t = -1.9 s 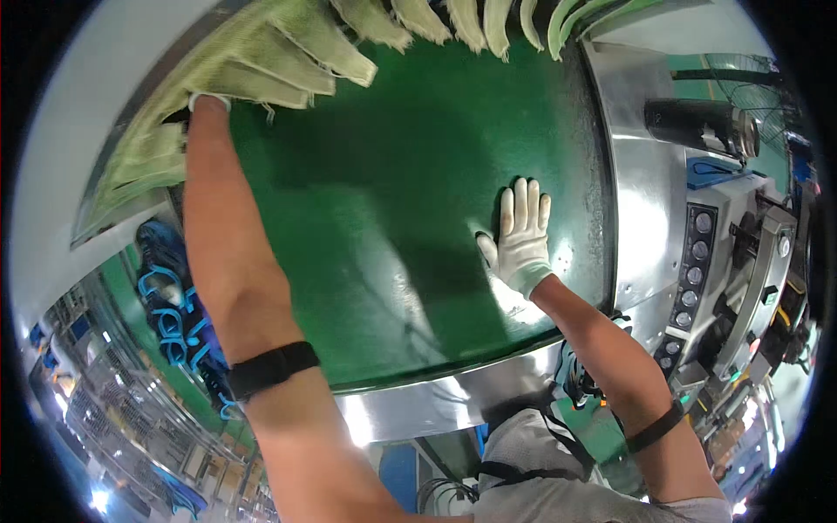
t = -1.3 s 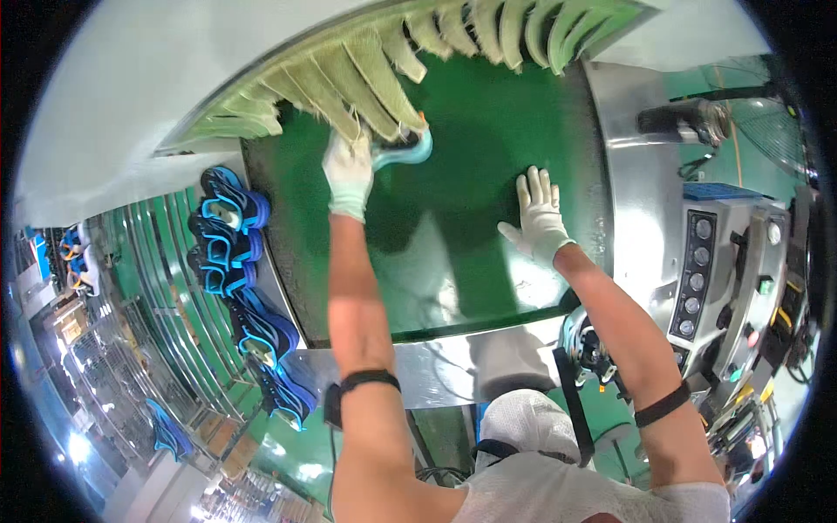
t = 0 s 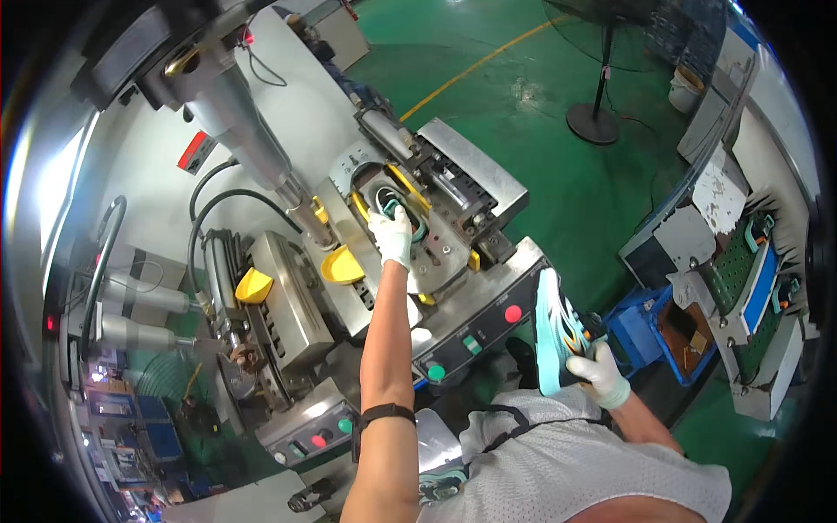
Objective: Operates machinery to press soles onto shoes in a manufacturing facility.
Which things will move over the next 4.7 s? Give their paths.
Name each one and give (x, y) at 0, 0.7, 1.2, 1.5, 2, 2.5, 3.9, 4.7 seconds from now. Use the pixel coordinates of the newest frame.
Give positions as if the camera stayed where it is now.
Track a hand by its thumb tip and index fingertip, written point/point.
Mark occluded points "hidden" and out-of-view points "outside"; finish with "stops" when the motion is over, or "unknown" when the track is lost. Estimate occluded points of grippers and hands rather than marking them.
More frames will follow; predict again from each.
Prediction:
teal and black sneaker: (398, 213) (388, 343) outside (456, 517) stops
teal and black sneaker: (560, 332) (405, 212) (410, 166) (376, 233) stops
left hand: (399, 210)/(366, 211) (398, 375)/(365, 352) outside (477, 500)/(466, 518) outside outside outside outside
right hand: (567, 365)/(557, 335) (403, 209)/(411, 204) (408, 181)/(415, 176) (384, 251)/(374, 218) (442, 396)/(405, 384) outside outside/(396, 522) outside

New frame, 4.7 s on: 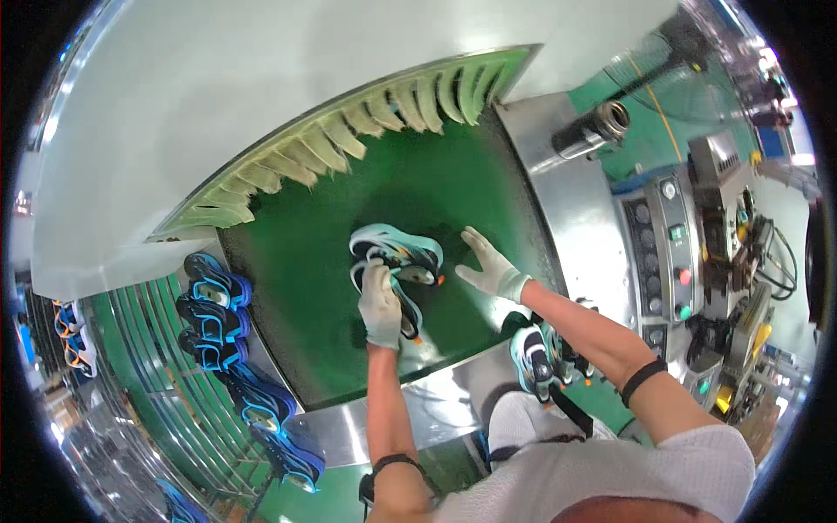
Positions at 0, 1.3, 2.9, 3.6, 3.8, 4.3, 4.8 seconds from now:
teal and black sneaker: hidden (767, 250) (497, 372) (518, 381) stops
teal and black sneaker: (398, 250) (748, 359) (713, 203) (752, 213) stops
teal and black sneaker: (392, 301) (416, 337) (416, 337) (416, 337) (410, 339) (502, 319) (718, 396)
left hand: (384, 277)/(384, 266) (761, 239)/(768, 222) (487, 379)/(463, 379) (466, 373)/(444, 362) (414, 344)/(377, 323) (492, 317)/(484, 302) (705, 418)/(724, 399)
right hand: (457, 275)/(463, 238) (734, 376)/(737, 343) (709, 185)/(705, 189) (661, 311)/(681, 289) (652, 313)/(677, 288) (589, 378)/(605, 336) (697, 407)/(712, 396)

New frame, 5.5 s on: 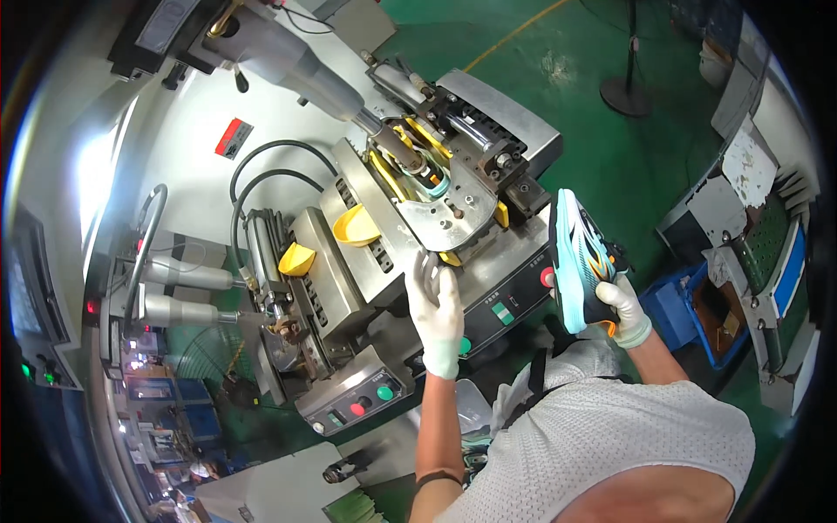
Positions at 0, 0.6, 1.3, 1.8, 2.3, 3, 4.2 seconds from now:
teal and black sneaker: (460, 450) (460, 450) (460, 450) (460, 450) (460, 450) (466, 449) (752, 274)
teal and black sneaker: (426, 174) (419, 186) (430, 296) (454, 379) (465, 420) (449, 438) (780, 320)
teal and black sneaker: (583, 261) (572, 253) (445, 195) (416, 195) (431, 159) (416, 200) hidden
left hand: (446, 274)/(417, 253) (422, 182)/(402, 176) (420, 326)/(413, 309) (478, 449)/(465, 446) (475, 431)/(461, 444) (490, 440)/(462, 452) (741, 304)/(743, 260)
right hand: (600, 290)/(568, 258) (583, 287)/(568, 253) (453, 195)/(457, 188) (425, 207)/(432, 197) (422, 183)/(431, 176) (464, 432)/(448, 417) (781, 337)/(788, 331)

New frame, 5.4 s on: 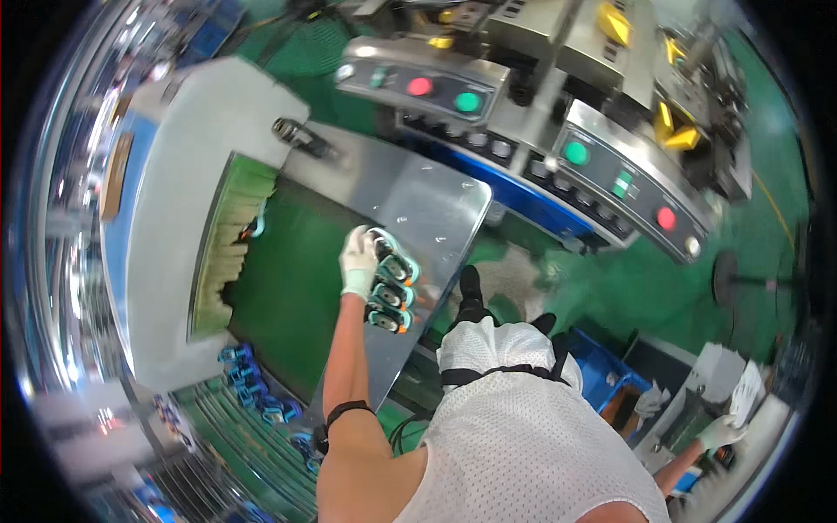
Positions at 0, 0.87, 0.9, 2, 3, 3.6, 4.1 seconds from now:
teal and black sneaker: hidden hidden hidden outside outside (405, 211) (404, 219)
teal and black sneaker: (255, 225) (253, 225) (257, 213) (391, 117) outside (480, 6) (474, 3)
left hand: (388, 239)/(385, 229) (259, 215)/(250, 215) (265, 214)/(255, 212) (382, 126)/(388, 94) outside (417, 232)/(394, 236) (428, 250)/(410, 255)
right hand: (737, 425)/(745, 434) (578, 288)/(592, 276) (577, 293)/(592, 280) (436, 159)/(413, 160) (568, 71)/(563, 73) (473, 18)/(492, 17) (454, 0)/(461, 3)

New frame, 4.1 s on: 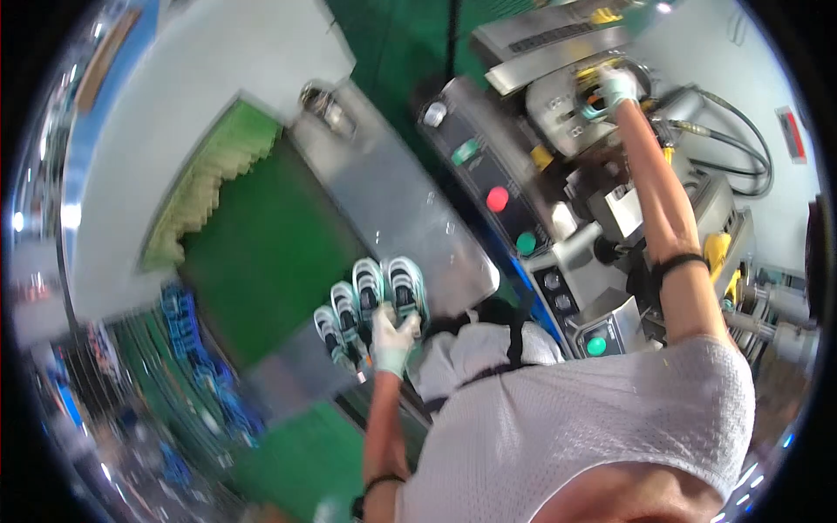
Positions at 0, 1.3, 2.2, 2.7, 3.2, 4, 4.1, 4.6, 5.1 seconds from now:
teal and black sneaker: (370, 293) (419, 309) outside outside stops
teal and black sneaker: (407, 293) (451, 329) outside outside stops
teal and black sneaker: hidden hidden hidden hidden hidden (247, 151) (252, 163) (296, 256) (595, 400)
left hand: (412, 319)/(391, 310) (415, 332)/(412, 297) (542, 522)/outside (528, 459)/(540, 453) (296, 270)/(289, 259) (263, 151)/(260, 139) (262, 152)/(256, 137) (303, 257)/(296, 241) (568, 357)/(594, 330)
right hand: (587, 72)/(589, 77) (451, 331)/(468, 322) outside (552, 514)/(559, 516) (487, 375)/(498, 354) (514, 438)/(516, 438) (511, 432)/(514, 430) (447, 325)/(455, 315) (562, 400)/(551, 365)

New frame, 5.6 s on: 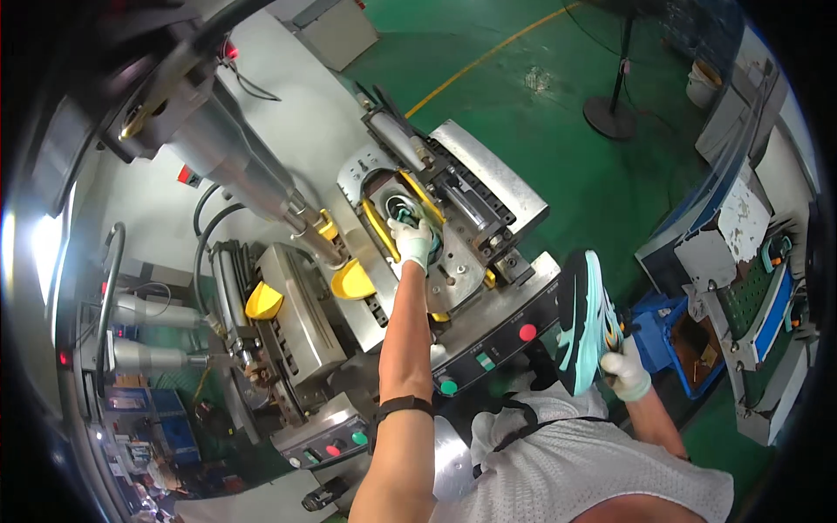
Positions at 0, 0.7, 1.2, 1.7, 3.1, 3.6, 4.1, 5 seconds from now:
teal and black sneaker: (466, 507) (466, 507) (466, 507) (466, 507) (710, 392) (781, 285) (765, 309) hidden
teal and black sneaker: (411, 222) (424, 393) (441, 444) (451, 473) (732, 387) (787, 338) hidden hidden
teal and black sneaker: (587, 322) (416, 225) (431, 209) (380, 247) hidden hidden hidden hidden
left hand: (426, 220)/(387, 219) (417, 420)/(393, 400) (439, 466)/(421, 471) (458, 485)/(447, 485) (681, 397)/(692, 373) (776, 291)/(776, 262) (443, 479)/(436, 478) outside
right hand: (602, 361)/(580, 319) (419, 225)/(425, 220) (422, 224)/(435, 195) (457, 370)/(425, 353) (731, 399)/(740, 380) (788, 335)/(798, 341) (585, 394)/(577, 369) (419, 513)/(401, 512)

